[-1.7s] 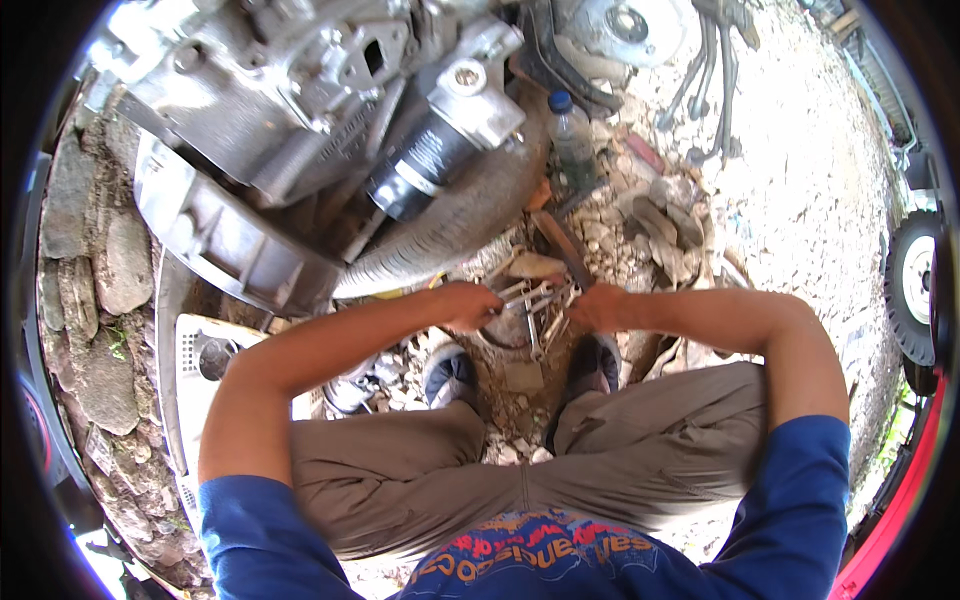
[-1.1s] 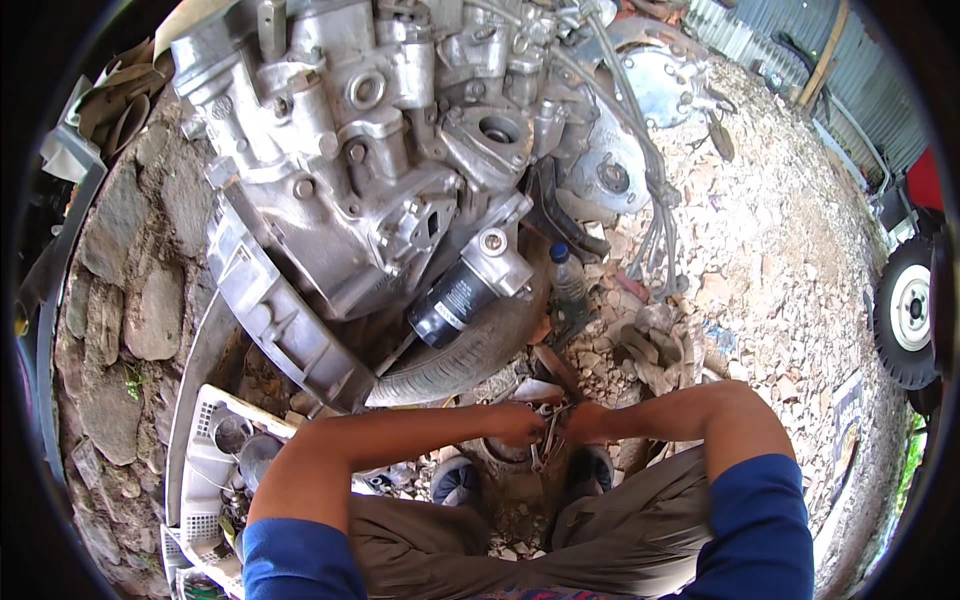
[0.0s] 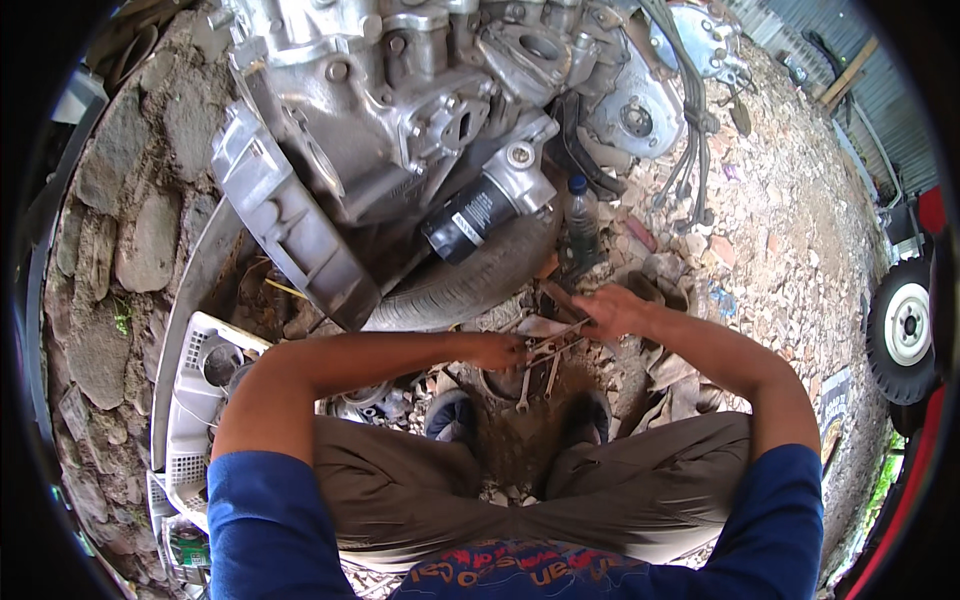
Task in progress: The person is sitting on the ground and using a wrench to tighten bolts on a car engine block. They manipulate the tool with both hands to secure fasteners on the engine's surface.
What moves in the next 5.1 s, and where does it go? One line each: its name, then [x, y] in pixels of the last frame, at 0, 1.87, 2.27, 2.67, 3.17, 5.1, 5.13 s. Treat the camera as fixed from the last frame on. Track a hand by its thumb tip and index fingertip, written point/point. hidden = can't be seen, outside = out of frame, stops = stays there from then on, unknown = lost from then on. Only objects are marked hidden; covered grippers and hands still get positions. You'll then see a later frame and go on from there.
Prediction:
silver combination wrench: [564, 333] [575, 37] outside outside outside [523, 20] [520, 31]
left hand: [534, 356]/[523, 362] outside outside unknown
right hand: [586, 336]/[581, 309] [570, 56]/[562, 67] outside outside outside [506, 31]/[502, 51] [512, 48]/[508, 69]

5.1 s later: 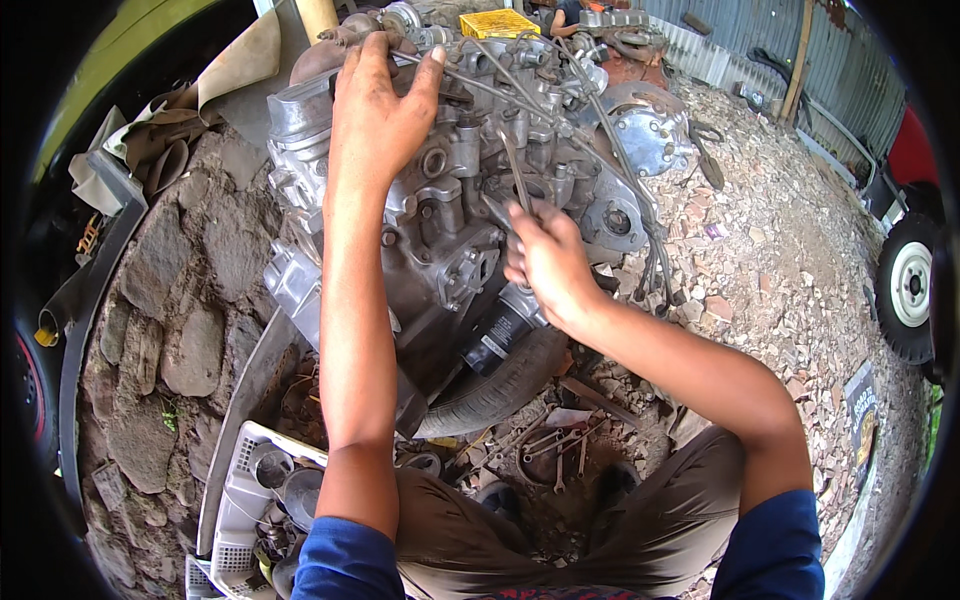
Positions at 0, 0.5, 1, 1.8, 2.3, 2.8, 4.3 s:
silver combination wrench: [521, 187] [593, 63] [547, 66] [546, 69] [548, 75] [547, 68] [544, 65]
left hand: [437, 57]/[391, 44] [437, 45]/[404, 46] [447, 48]/[407, 43] [452, 46]/[413, 44] stops
right hand: [517, 203]/[516, 219] [609, 100]/[601, 105] [553, 78]/[556, 80] [548, 82]/[549, 80] [551, 86]/[552, 87] [547, 74]/[552, 83] [546, 70]/[549, 79]

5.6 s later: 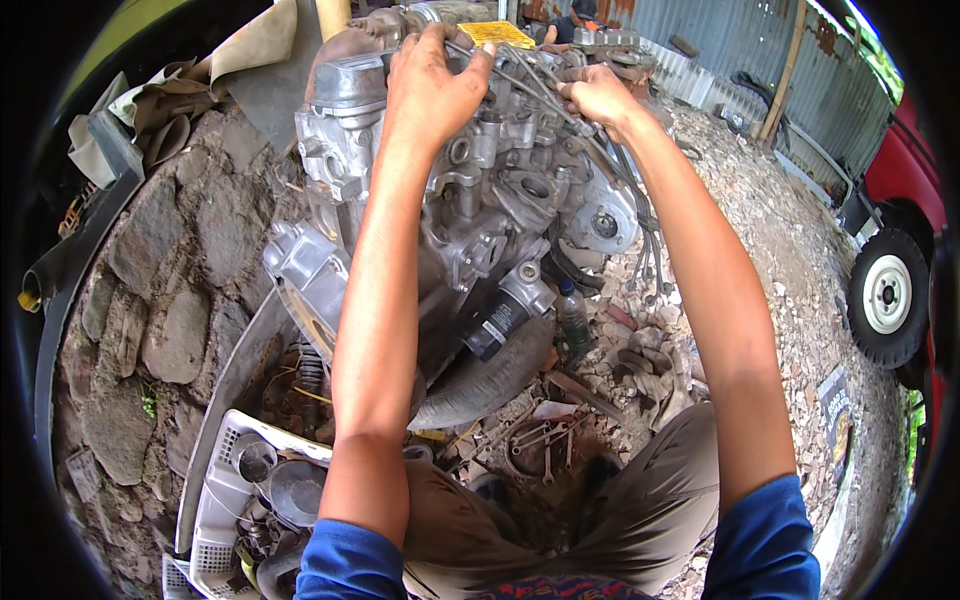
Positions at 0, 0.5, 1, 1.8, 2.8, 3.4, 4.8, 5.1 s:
silver combination wrench: [561, 84] [553, 83] [570, 115] [568, 95] [545, 122] [553, 141] [540, 135] [537, 107]
left hand: [487, 50]/[448, 40] [481, 51]/[443, 41] [481, 52]/[450, 49] [476, 56]/[429, 37] [460, 87]/[441, 85] [507, 91]/[512, 83] [503, 94]/[523, 81] [499, 95]/[522, 82]
right hand: [557, 86]/[559, 98] [551, 91]/[560, 84] [565, 124]/[591, 124] [569, 102]/[589, 109] [549, 133]/[550, 145] [544, 135]/[539, 149] [536, 121]/[532, 149] [537, 96]/[522, 111]

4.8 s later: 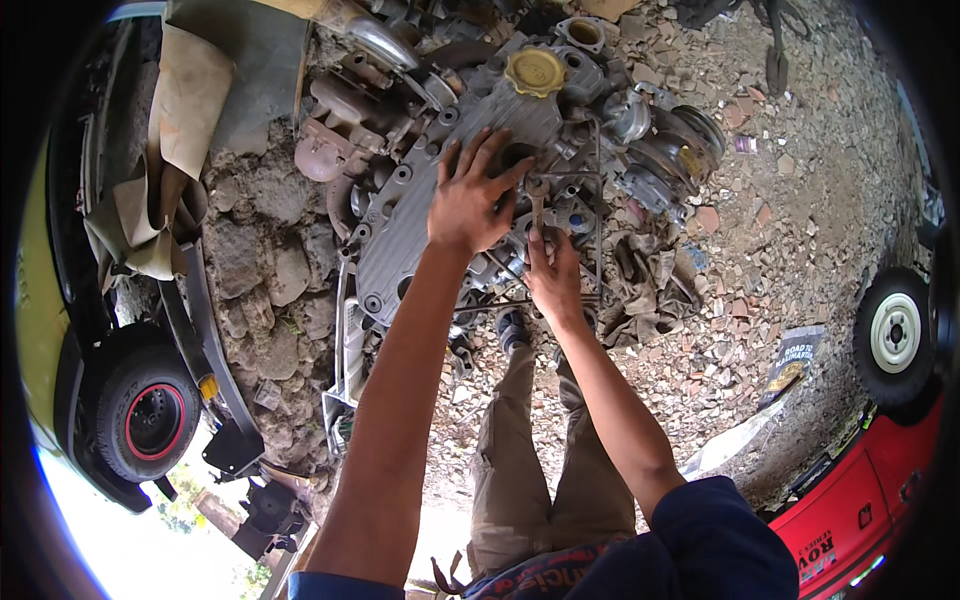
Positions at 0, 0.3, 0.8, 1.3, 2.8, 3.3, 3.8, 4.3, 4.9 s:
silver combination wrench: [537, 237] [529, 252] [570, 222] [544, 247] [539, 252] [549, 228] [548, 250] [526, 247] [541, 236]
right hand: [533, 232]/[530, 241] [533, 229]/[519, 235] [558, 216]/[555, 222] [544, 230]/[534, 238] [536, 233]/[529, 241] [541, 220]/[541, 221] [545, 231]/[534, 233] [528, 221]/[520, 228] [538, 214]/[529, 224]

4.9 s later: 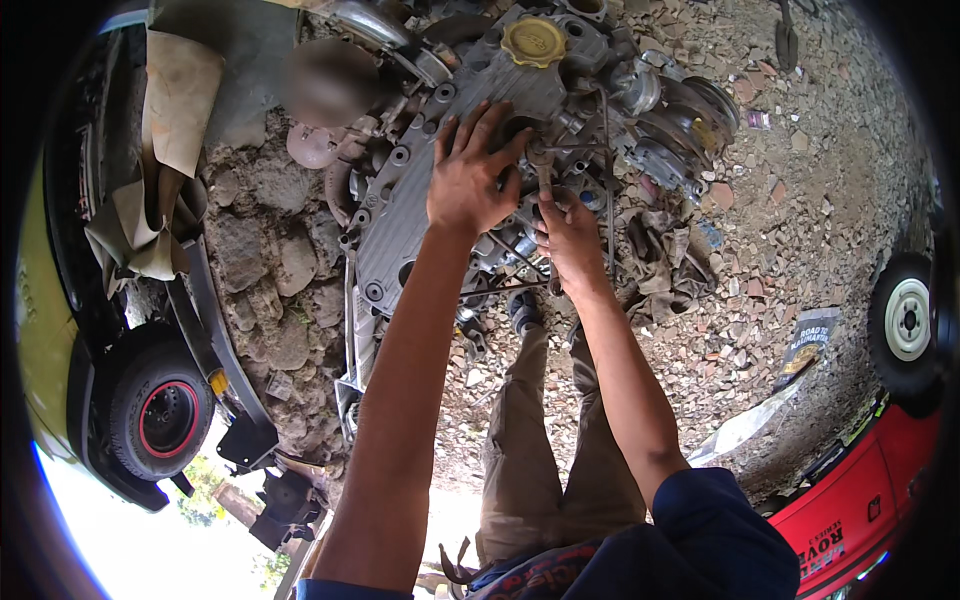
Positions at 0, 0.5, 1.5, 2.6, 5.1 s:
silver combination wrench: [549, 214] [585, 183] [558, 167] [559, 159] [541, 90]
left hand: [509, 168]/[533, 133] [508, 169]/[535, 136] [508, 163]/[520, 130] [509, 155]/[520, 130] [461, 186]/[480, 158]
right hand: [545, 192]/[536, 202] [561, 182]/[587, 180] [530, 155]/[553, 144] [535, 146]/[547, 136] [522, 99]/[547, 77]

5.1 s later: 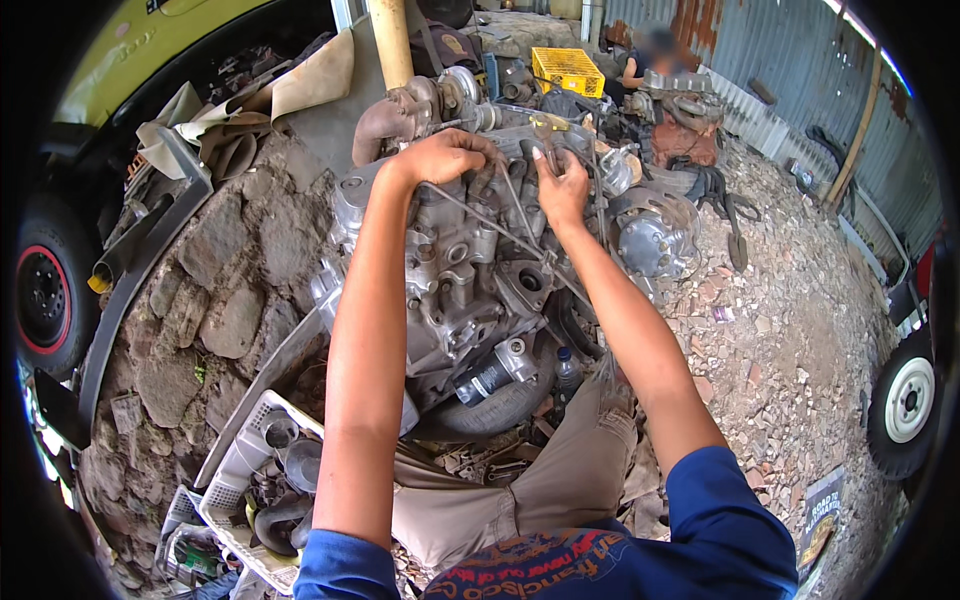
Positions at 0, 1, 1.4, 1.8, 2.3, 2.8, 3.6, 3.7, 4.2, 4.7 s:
silver combination wrench: [550, 159] [561, 157] [569, 157] [570, 154] [568, 156] [568, 156] [566, 159] [568, 158] [579, 161] [585, 161]
right hand: [537, 152]/[555, 157] [539, 148]/[548, 152] [545, 148]/[549, 150] [543, 146]/[545, 149] [545, 148]/[545, 152] [542, 149]/[548, 155] [544, 151]/[547, 154] [545, 151]/[548, 154] [550, 147]/[550, 150] [559, 147]/[552, 151]

